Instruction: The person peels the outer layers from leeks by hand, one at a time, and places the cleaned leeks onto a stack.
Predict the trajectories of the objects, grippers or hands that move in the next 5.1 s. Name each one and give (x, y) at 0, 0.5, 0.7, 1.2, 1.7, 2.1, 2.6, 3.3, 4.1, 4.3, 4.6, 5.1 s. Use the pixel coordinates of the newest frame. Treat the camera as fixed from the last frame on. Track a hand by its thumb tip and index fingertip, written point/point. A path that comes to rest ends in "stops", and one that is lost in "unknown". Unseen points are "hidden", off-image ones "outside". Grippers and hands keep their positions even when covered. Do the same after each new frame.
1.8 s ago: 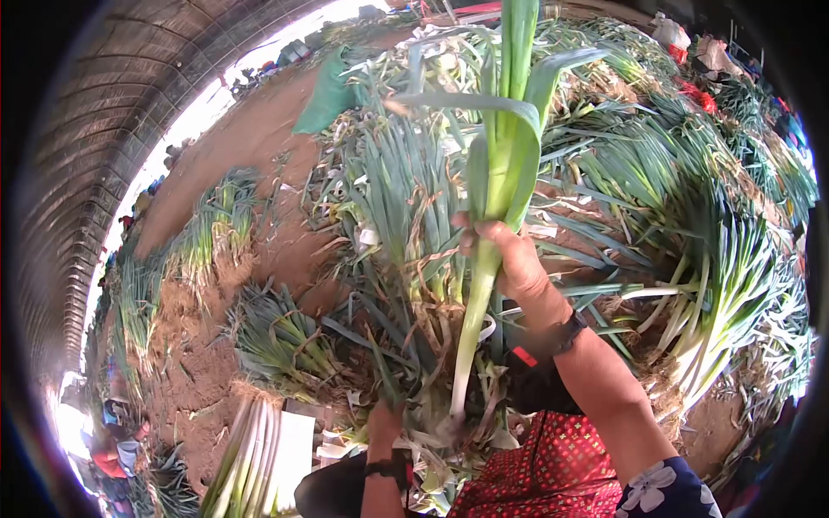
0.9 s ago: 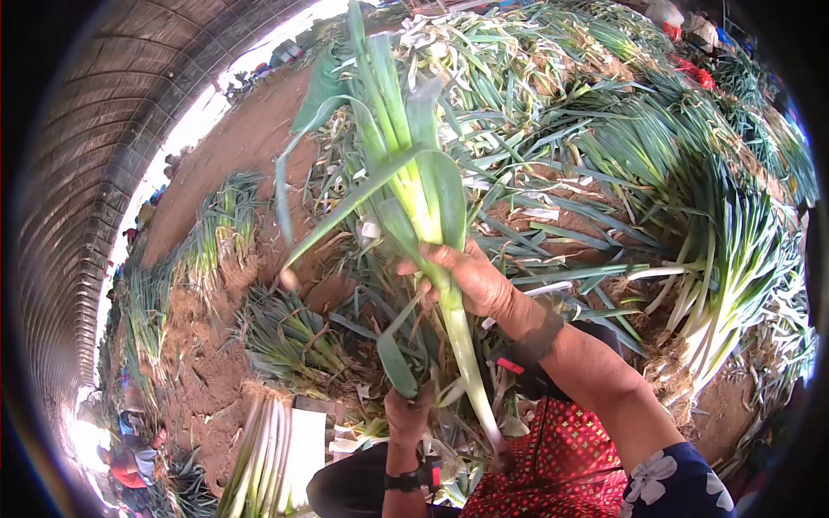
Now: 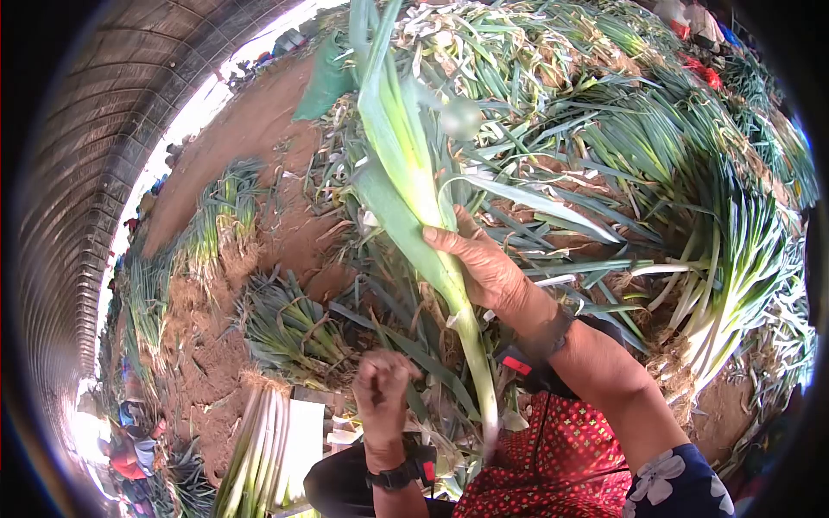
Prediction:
large leek with long white stalk: (438, 240) (449, 240) (467, 239) (415, 264) (434, 239) (474, 220) (442, 261) (471, 248) (537, 208) (540, 223) (567, 223) (562, 226)
left hand: (433, 384)/(414, 369) (373, 372)/(367, 372) (321, 396)/(322, 387) (435, 327)/(408, 293) (441, 382)/(426, 384) (401, 398)/(385, 387) (460, 344)/(455, 333) (389, 393)/(389, 399) (461, 396)/(457, 378) (466, 404)/(475, 377) (418, 428)/(429, 399) (390, 474)/(396, 452)
right hand: (427, 237)/(426, 211) (437, 226)/(435, 203) (454, 211)/(449, 197) (415, 258)/(406, 244) (428, 235)/(430, 229) (453, 215)/(455, 215) (413, 267)/(432, 213) (464, 210)/(430, 215) (548, 143)/(540, 156) (536, 167)/(535, 174) (569, 165)/(570, 176) (572, 169)/(574, 181)

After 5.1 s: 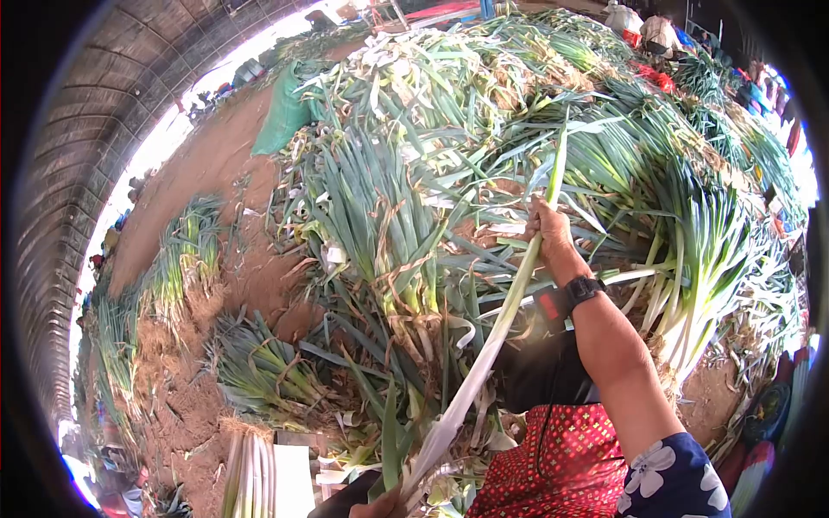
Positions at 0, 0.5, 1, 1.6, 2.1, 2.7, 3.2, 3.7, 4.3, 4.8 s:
large leek with long white stalk: (532, 253) (505, 227) (429, 255) (424, 272) (490, 253) (438, 269) (413, 285) (419, 288) (425, 291) (427, 292)
left hand: (393, 510)/(395, 488) (389, 432)/(371, 400) (410, 406)/(393, 392) (375, 428)/(363, 432) (289, 420)/(285, 420) (357, 410)/(344, 394) (374, 425)/(349, 421) (367, 429)/(354, 425) (366, 430)/(360, 428) (394, 447)/(381, 440)
right hand: (536, 194)/(538, 205) (523, 177)/(519, 183) (425, 208)/(436, 202) (428, 213)/(447, 191) (502, 182)/(517, 175) (461, 196)/(496, 177) (442, 202)/(456, 185) (456, 199)/(469, 180) (465, 195)/(484, 174) (454, 205)/(474, 182)

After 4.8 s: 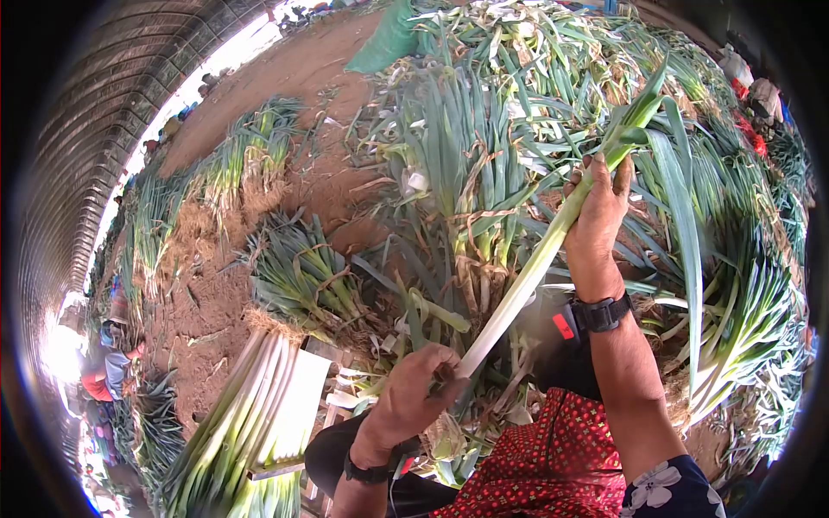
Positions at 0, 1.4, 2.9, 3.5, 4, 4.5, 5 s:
large leek with long white stalk: (560, 227) (581, 233) (476, 238) (383, 308) (316, 318) (213, 337) hidden
left hand: (462, 381)/(454, 369) (432, 361)/(427, 349) (209, 367)/(215, 362) (338, 288)/(354, 278) (242, 293)/(249, 257) (103, 363)/(134, 348) unknown
right hand: (599, 159)/(615, 148) (636, 163)/(643, 159) (525, 211)/(523, 214) (455, 342)/(443, 318) (461, 361)/(430, 325) (485, 344)/(469, 319) (428, 350)/(414, 338)

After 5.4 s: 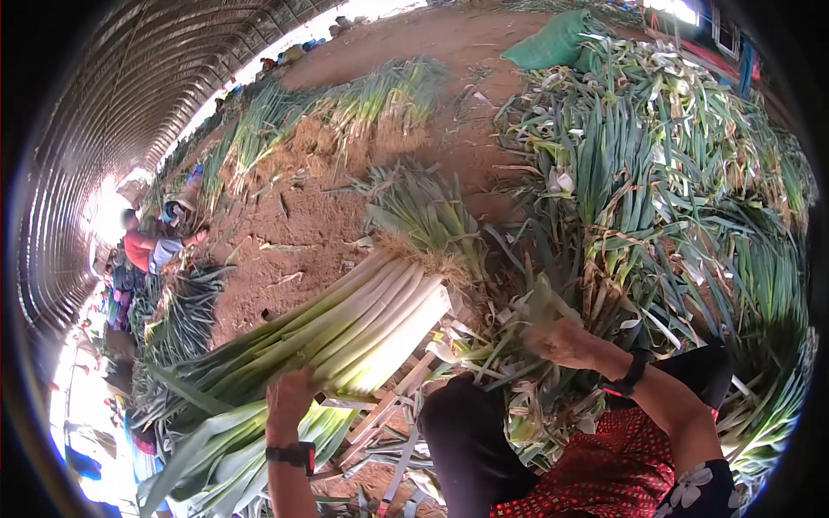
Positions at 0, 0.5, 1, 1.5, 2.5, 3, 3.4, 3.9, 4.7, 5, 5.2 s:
large leek with long white stalk: (304, 356) (306, 348) (303, 349) (323, 324) stops
leek with brown-stained stalk: hidden hidden hidden (595, 245) (600, 223) (569, 258) (616, 243) (688, 260) (659, 244) (646, 248) (661, 249)
left hand: (321, 381)/(305, 369) (317, 381)/(309, 373) (310, 386)/(308, 374) (345, 366)/(342, 341) (579, 281)/(564, 262) (569, 292)/(559, 268) (606, 272)/(599, 259) (542, 303)/(532, 294) (652, 305)/(643, 284) (651, 281)/(641, 272) (640, 300)/(625, 296)
right hand: (538, 347)/(527, 341) (429, 320)/(407, 298) (428, 327)/(410, 299) (590, 329)/(592, 325) (573, 295)/(572, 296) (560, 315)/(554, 313) (633, 232)/(615, 218) (736, 221)/(728, 223) (670, 248)/(649, 249) (674, 240)/(652, 239) (695, 227)/(672, 229)

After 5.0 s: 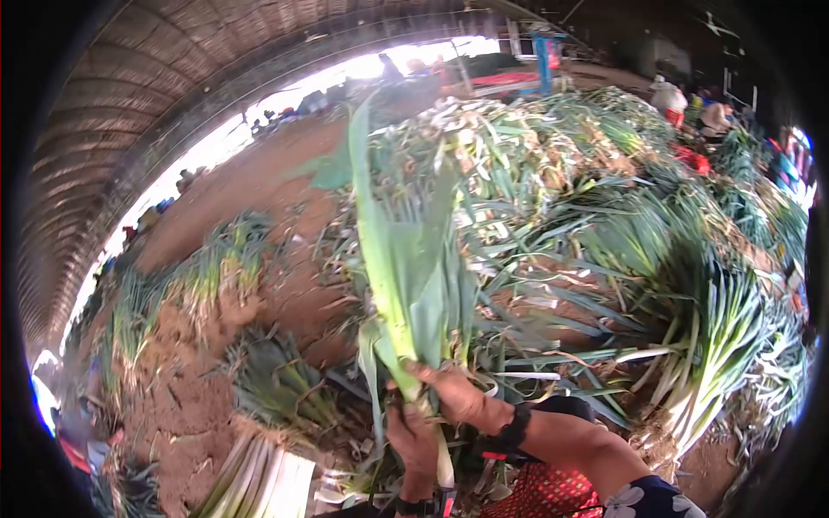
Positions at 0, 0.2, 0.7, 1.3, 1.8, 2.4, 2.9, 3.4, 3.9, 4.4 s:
leek with brown-stained stalk: (408, 369) (422, 362) (444, 347) (410, 362) (513, 291) (519, 309) (537, 316) (572, 302) (500, 304) (471, 308)
left hand: (411, 404)/(406, 396) (422, 416)/(414, 414) (408, 433)/(395, 417) (417, 417)/(395, 403) (362, 450)/(361, 441) (473, 453)/(466, 445) (474, 485)/(463, 461) outside (467, 449)/(451, 421) (451, 461)/(439, 443)
right hand: (411, 363)/(396, 367) (425, 341)/(408, 352) (441, 338)/(432, 337) (415, 375)/(411, 352) (525, 269)/(512, 284) (530, 266)/(524, 273) (537, 280)/(539, 285) (578, 274)/(576, 282) (512, 279)/(490, 285) (471, 276)/(451, 280)

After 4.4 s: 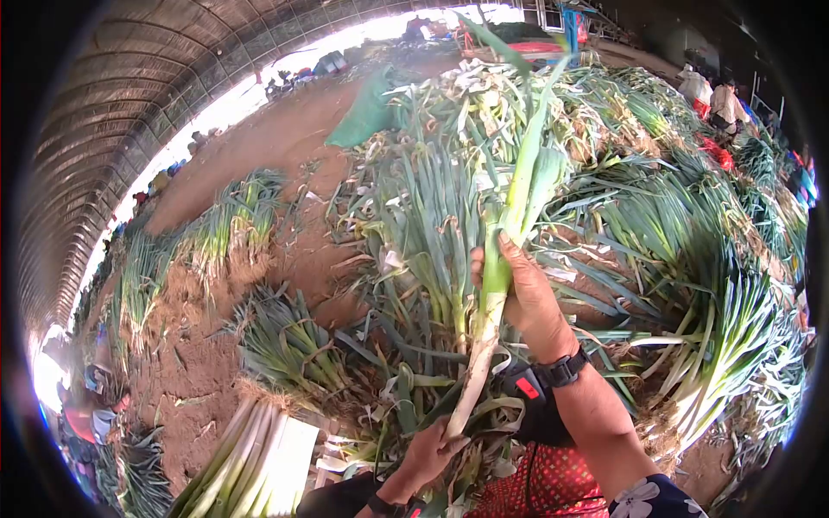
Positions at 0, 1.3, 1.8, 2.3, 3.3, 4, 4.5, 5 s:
leek with brown-stained stalk: (497, 272) (426, 320) (426, 324) (464, 300) (380, 364) (431, 348) (528, 297) (475, 322)
left hand: (462, 436)/(452, 417) (425, 413)/(401, 376) (424, 411)/(417, 407) (330, 387)/(324, 378) (398, 389)/(373, 364) (421, 412)/(404, 406) (353, 412)/(343, 395) (461, 415)/(458, 391)
right hand: (505, 236)/(481, 239) (422, 297)/(421, 276) (425, 301)/(425, 292) (463, 272)/(465, 258) (407, 332)/(373, 342) (415, 329)/(413, 326) (552, 235)/(518, 241) (474, 281)/(445, 276)

